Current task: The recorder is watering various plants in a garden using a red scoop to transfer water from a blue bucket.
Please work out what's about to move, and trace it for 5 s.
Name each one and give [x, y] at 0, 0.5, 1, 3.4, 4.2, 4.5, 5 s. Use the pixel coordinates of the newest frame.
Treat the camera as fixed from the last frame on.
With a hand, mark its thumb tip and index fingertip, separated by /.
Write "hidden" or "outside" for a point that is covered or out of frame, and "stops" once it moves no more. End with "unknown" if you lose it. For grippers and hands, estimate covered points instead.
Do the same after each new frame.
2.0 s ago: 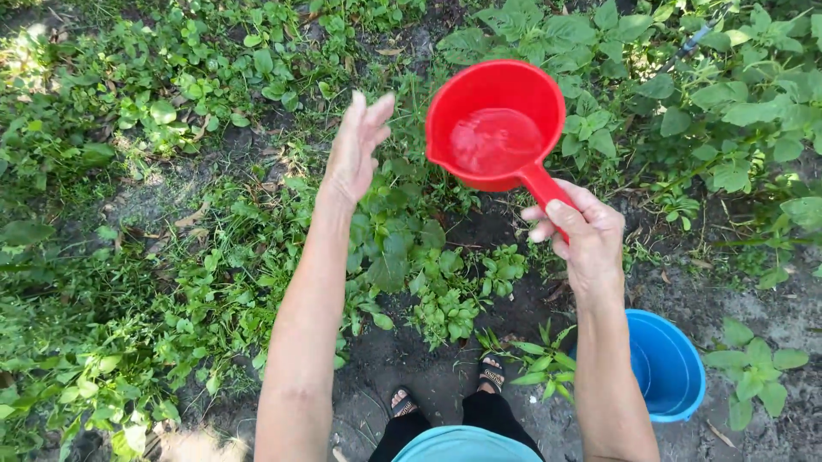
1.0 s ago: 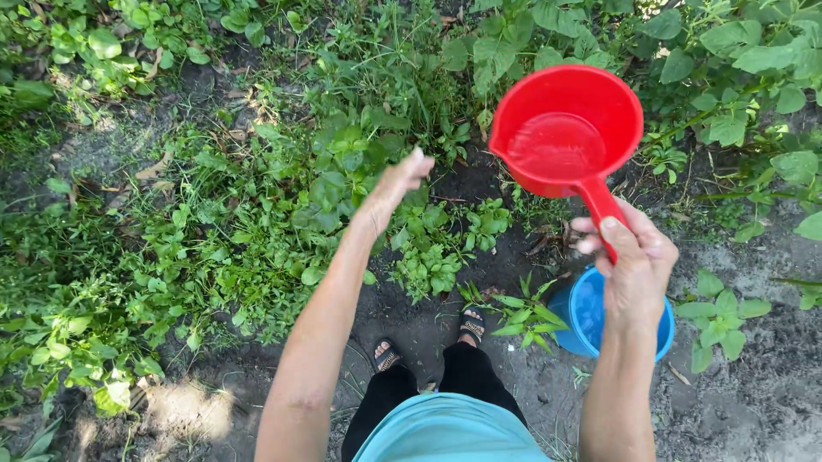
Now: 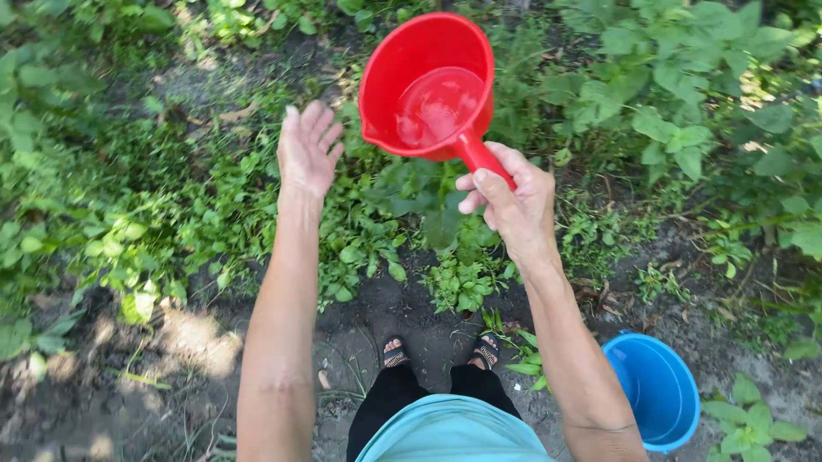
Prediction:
red plastic scoop: [430, 94] [321, 125] [370, 124] [234, 173] [225, 201] [190, 214] [173, 232]
left hand: [287, 104]/[316, 101] [212, 133]/[264, 115] [249, 177]/[275, 174] [281, 233]/[264, 226] [243, 209]/[145, 198] [166, 226]/[137, 249] [184, 235]/[98, 243]
right hand: [480, 172]/[481, 145] [383, 187]/[382, 158] [421, 193]/[419, 163] [56, 116]/[55, 103] [307, 183]/[298, 190] [257, 138]/[250, 144] [326, 192]/[319, 195]

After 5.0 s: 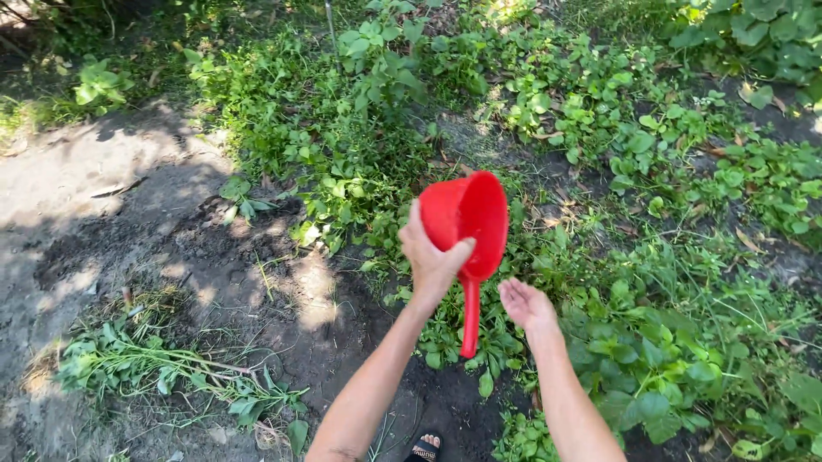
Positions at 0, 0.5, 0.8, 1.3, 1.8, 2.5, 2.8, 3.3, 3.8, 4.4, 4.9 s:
red plastic scoop: [466, 231] [459, 234] [439, 246] [444, 256] [436, 258] [434, 259] [436, 260] [437, 260] [437, 261] [476, 258] [427, 246]
left hand: [474, 240]/[419, 198] [449, 229]/[406, 228] [424, 238]/[392, 249] [428, 254]/[394, 257] [417, 269]/[387, 258] [414, 269]/[387, 259] [416, 271]/[389, 259] [416, 270]/[388, 260] [426, 261]/[389, 257] [486, 278]/[430, 229] [426, 255]/[372, 246]
right hand: [522, 282]/[513, 278] [552, 214]/[538, 205] [536, 213]/[538, 196] [590, 224]/[587, 211] [610, 408]/[627, 434] outside outside outside [533, 440]/[558, 459] [510, 278]/[497, 277] [503, 246]/[505, 237]

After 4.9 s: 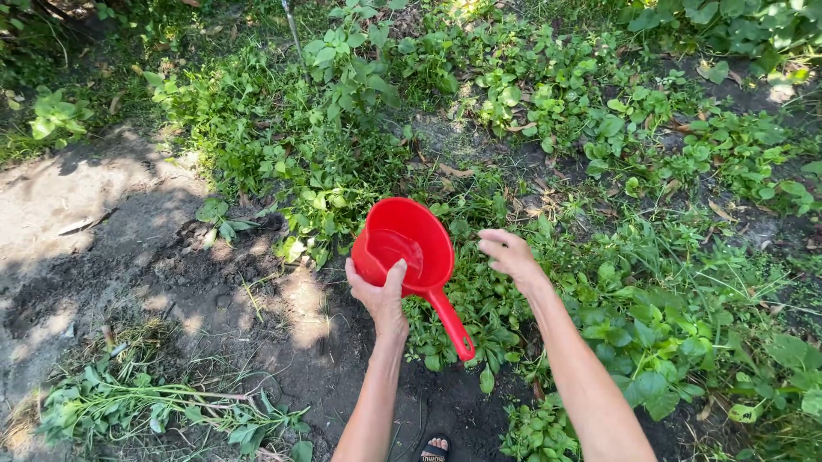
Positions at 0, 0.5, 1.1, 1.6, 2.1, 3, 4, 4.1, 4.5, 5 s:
red plastic scoop: [406, 253] [465, 265] [403, 269] [484, 265] [511, 286] [549, 270] [580, 259] [596, 260] [541, 270] [615, 264]
left hand: [405, 262]/[350, 259] [475, 284]/[417, 244] [393, 271]/[363, 285] [452, 278]/[439, 258] [436, 291]/[460, 283] [478, 241]/[504, 243] [483, 193]/[501, 195] [463, 181]/[471, 176] [447, 265]/[464, 266] [517, 212]/[523, 198]
right hand: [481, 245]/[483, 235] [506, 270]/[489, 266] [500, 246]/[508, 239] [503, 326]/[489, 320] [524, 360]/[522, 353] [550, 339]/[544, 330] [587, 316]/[578, 309] [601, 322]/[586, 312] [548, 346]/[544, 344] [619, 346]/[604, 332]

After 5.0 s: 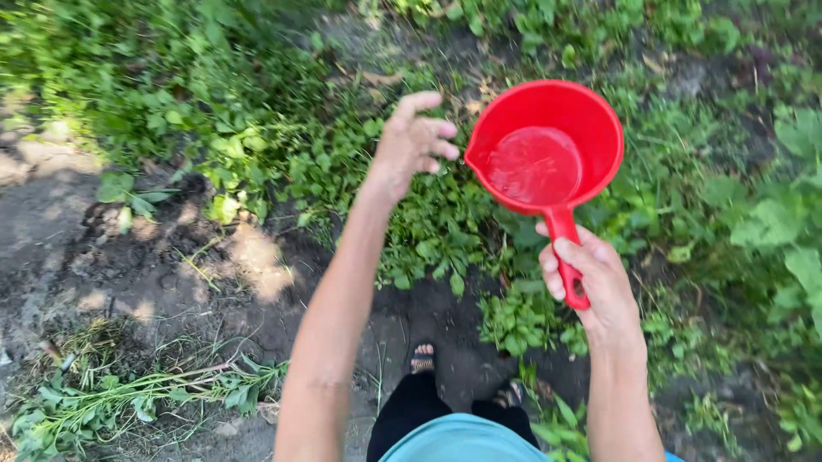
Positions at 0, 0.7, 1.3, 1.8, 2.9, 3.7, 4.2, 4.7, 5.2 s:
red plastic scoop: [546, 154] [515, 203] [591, 176] [556, 154] [602, 165] [542, 156] [636, 190] [499, 184] [545, 169]
left hand: [436, 118]/[440, 100] [409, 200]/[433, 207] [374, 144]/[387, 143] [460, 106]/[489, 118] [486, 162]/[497, 176] [448, 123]/[483, 132] [389, 127]/[382, 130] [431, 163]/[462, 167] [370, 177]/[372, 188]
right hand: [560, 240]/[545, 228] [516, 281]/[513, 272] [579, 258]/[571, 252] [551, 235]/[542, 229] [598, 250]/[583, 240] [540, 244]/[535, 232] [629, 277]/[617, 264] [501, 260]/[501, 254] [528, 240]/[531, 234]

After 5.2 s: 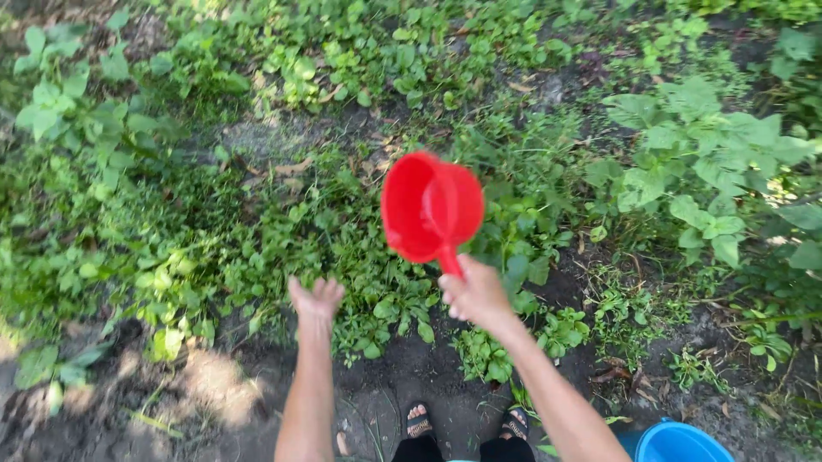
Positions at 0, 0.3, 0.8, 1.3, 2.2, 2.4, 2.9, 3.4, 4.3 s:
red plastic scoop: [432, 210] [371, 220] [409, 200] [402, 172] [442, 164] [414, 194] [425, 165] [422, 182] [577, 231]
left hand: [291, 270]/[300, 277] [310, 228]/[328, 221] [286, 246]/[304, 246] [225, 158]/[251, 139] [245, 182]/[262, 182] [302, 253]/[319, 256] [262, 195]/[278, 184] [359, 187]/[381, 187] [502, 220]/[507, 223]
right hand: [442, 277]/[445, 269] [392, 280]/[394, 273] [418, 270]/[422, 260] [420, 220]/[416, 222] [454, 225]/[454, 224] [433, 264]/[439, 258] [442, 235]/[439, 231] [439, 275]/[443, 257] [571, 328]/[581, 298]

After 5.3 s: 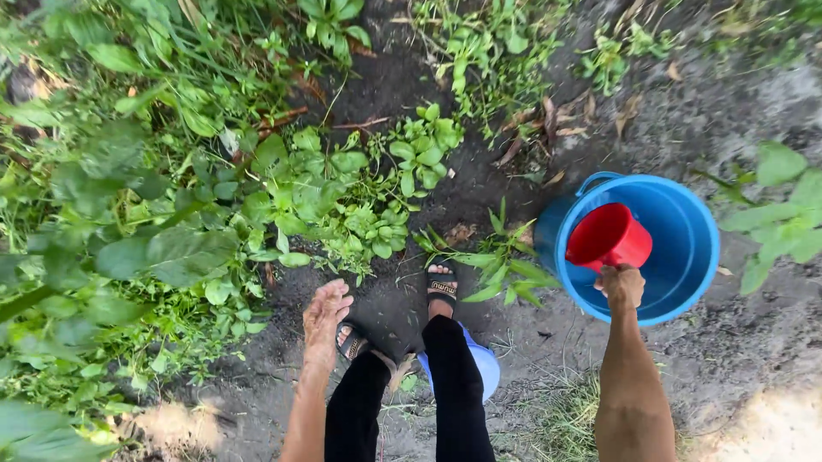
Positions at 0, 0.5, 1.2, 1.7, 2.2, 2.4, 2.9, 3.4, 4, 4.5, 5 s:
red plastic scoop: [609, 240] [601, 233] [399, 260] hidden outside hidden outside outside hidden hidden outside
left hand: [336, 291]/[343, 284] [345, 292]/[352, 288] [237, 317]/[274, 277] outside outside/[30, 417] outside outside/[152, 403] outside/[172, 424] outside outside outside/[124, 380]
right hand: [608, 268]/[605, 274] [614, 252]/[608, 257] [492, 387]/[486, 342] unknown

